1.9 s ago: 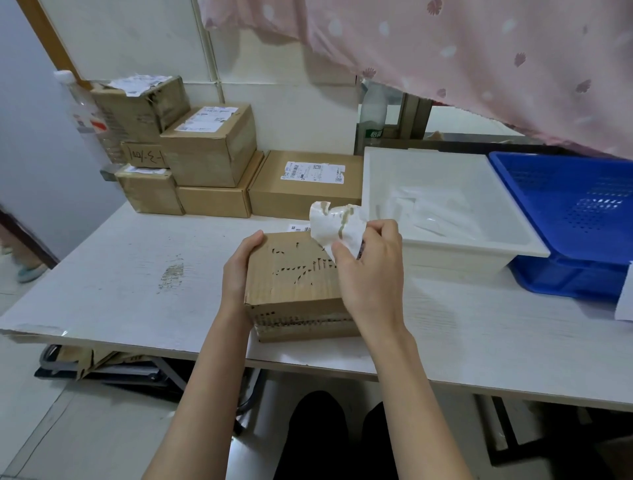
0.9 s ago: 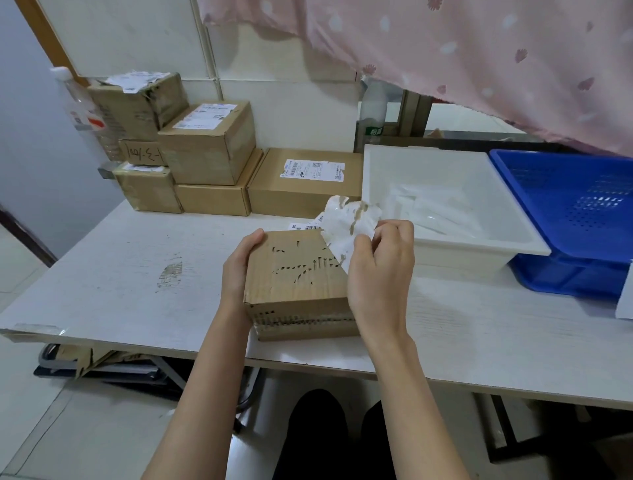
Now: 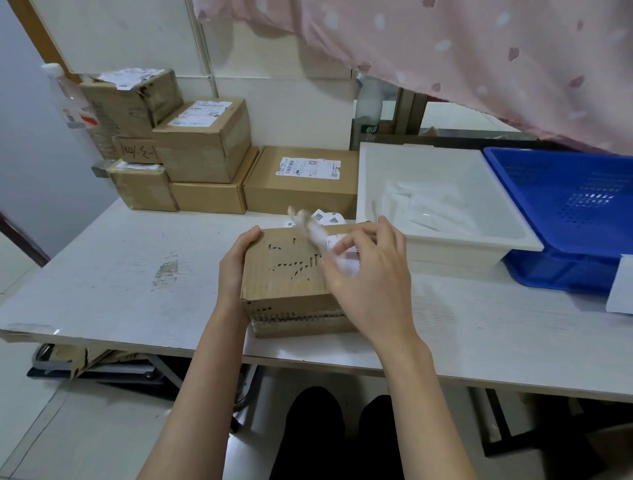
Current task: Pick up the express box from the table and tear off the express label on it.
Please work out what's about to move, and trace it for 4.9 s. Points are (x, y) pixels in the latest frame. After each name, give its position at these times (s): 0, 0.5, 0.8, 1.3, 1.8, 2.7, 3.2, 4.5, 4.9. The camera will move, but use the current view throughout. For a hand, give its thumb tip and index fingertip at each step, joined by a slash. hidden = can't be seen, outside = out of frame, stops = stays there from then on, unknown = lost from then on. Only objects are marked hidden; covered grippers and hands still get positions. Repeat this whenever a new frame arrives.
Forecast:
torn old shipping label: (326, 240) (359, 217) (331, 241) (330, 248) (362, 222) (347, 231) (357, 226) (373, 217) (373, 208)
right hand: (326, 257)/(337, 252) (364, 230)/(366, 256) (317, 246)/(347, 255) (328, 261)/(343, 256) (372, 224)/(371, 230) (326, 247)/(347, 218) (365, 238)/(358, 216) (368, 244)/(375, 211) (376, 230)/(380, 179)

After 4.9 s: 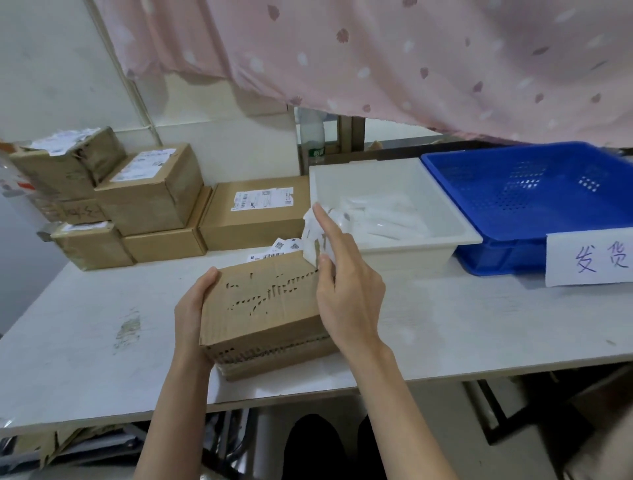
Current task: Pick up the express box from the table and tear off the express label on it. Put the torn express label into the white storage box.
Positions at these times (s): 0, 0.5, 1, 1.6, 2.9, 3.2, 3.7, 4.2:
taped cardboard box with torn marks: (267, 310) (247, 310) (248, 310) (259, 304) stops
torn old shipping label: (319, 233) (306, 226) (299, 225) (356, 166) (372, 209) (366, 212) (368, 221) (363, 220)
left hand: (219, 269)/(231, 280) (198, 267)/(216, 267) (197, 265)/(214, 261) (221, 174)/(230, 178) (376, 236)/(388, 246) (372, 237)/(387, 245) (379, 246)/(386, 252) (318, 285)/(326, 285)
right hand: (327, 252)/(320, 205) (296, 252)/(329, 193) (290, 248)/(314, 221) (361, 186)/(364, 187) (376, 233)/(371, 238) (374, 239)/(369, 247) (381, 222)/(371, 226) (284, 218)/(262, 222)

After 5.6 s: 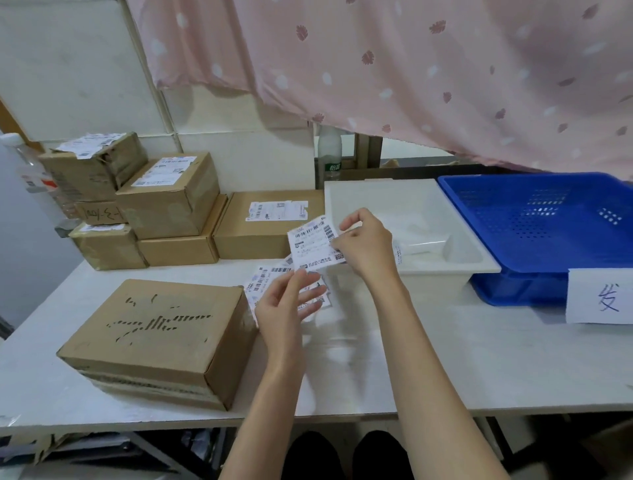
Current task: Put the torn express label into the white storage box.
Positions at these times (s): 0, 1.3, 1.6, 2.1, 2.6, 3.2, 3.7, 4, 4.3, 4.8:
new shipping label: (318, 242) (294, 263) (294, 262) (318, 237) (377, 201) (333, 182) (308, 206) (290, 227) (297, 222) (293, 235)
translucent label backing sheet: hidden hidden hidden (301, 273) (304, 272) (271, 294) (316, 304) (310, 303) stops
left hand: (302, 270)/(308, 272) (288, 264)/(292, 261) (290, 263)/(295, 265) (281, 295)/(287, 293) (280, 306)/(285, 300) (288, 297)/(294, 297) (305, 275)/(296, 296) (297, 233)/(311, 241) (313, 240)/(307, 233) (288, 251)/(283, 250)
right hand: (342, 240)/(341, 228) (293, 262)/(297, 261) (296, 261)/(297, 265) (350, 214)/(347, 221) (427, 186)/(419, 190) (383, 198)/(370, 204) (355, 209)/(345, 218) (324, 241)/(316, 246) (312, 249)/(305, 250) (310, 255)/(303, 251)

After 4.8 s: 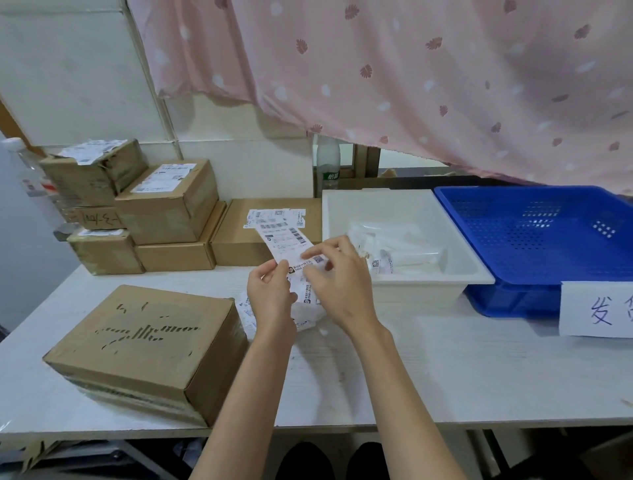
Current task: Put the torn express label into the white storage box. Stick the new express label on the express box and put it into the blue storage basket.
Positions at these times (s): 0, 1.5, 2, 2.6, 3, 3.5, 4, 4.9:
new shipping label: (289, 243) (179, 283) (187, 299) (191, 301) (190, 306) (184, 315) (496, 195) (496, 195)
left hand: (284, 259)/(279, 257) (129, 324)/(135, 342) (130, 343)/(137, 359) (140, 342)/(129, 370) (105, 329)/(24, 329) (87, 334)/(78, 329) (84, 329)/(76, 328) (150, 336)/(74, 350)
right hand: (305, 263)/(299, 259) (166, 281)/(183, 286) (164, 303)/(177, 301) (173, 309)/(184, 304) (178, 305)/(172, 263) (153, 284)/(135, 276) (169, 282)/(153, 288) (154, 316)/(204, 313)

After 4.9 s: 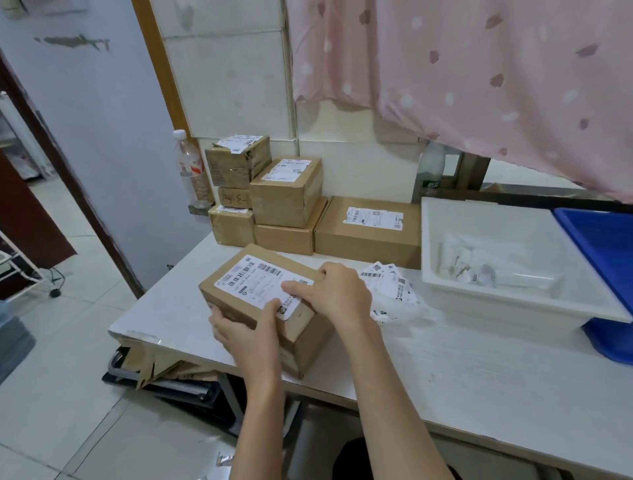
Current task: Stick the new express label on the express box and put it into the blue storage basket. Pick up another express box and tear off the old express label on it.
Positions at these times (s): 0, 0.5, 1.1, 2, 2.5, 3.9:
taped cardboard box with torn marks: (269, 302) (415, 213) outside (626, 255) outside outside
left hand: (275, 296)/(219, 295) (396, 203)/(349, 197) outside outside/(577, 224) outside/(625, 204) (334, 224)/(314, 253)
right hand: (281, 281)/(315, 288) (426, 192)/(450, 210) outside outside outside (382, 215)/(410, 226)

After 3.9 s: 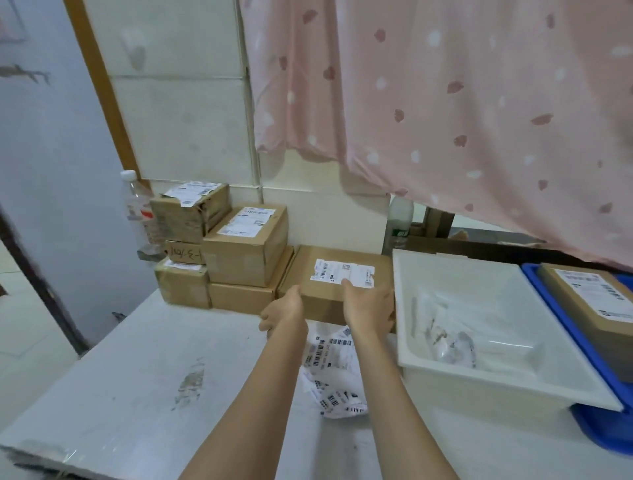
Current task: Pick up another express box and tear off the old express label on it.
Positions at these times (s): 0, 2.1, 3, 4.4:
wide flat cardboard box with label: (338, 284) (336, 290) (330, 301) (316, 315)
left hand: (298, 284)/(276, 315) (299, 291)/(274, 307) (287, 312)/(260, 322) (260, 340)/(248, 350)
right hand: (350, 276)/(381, 286) (374, 296)/(407, 318) (371, 320)/(409, 338) (361, 350)/(378, 367)

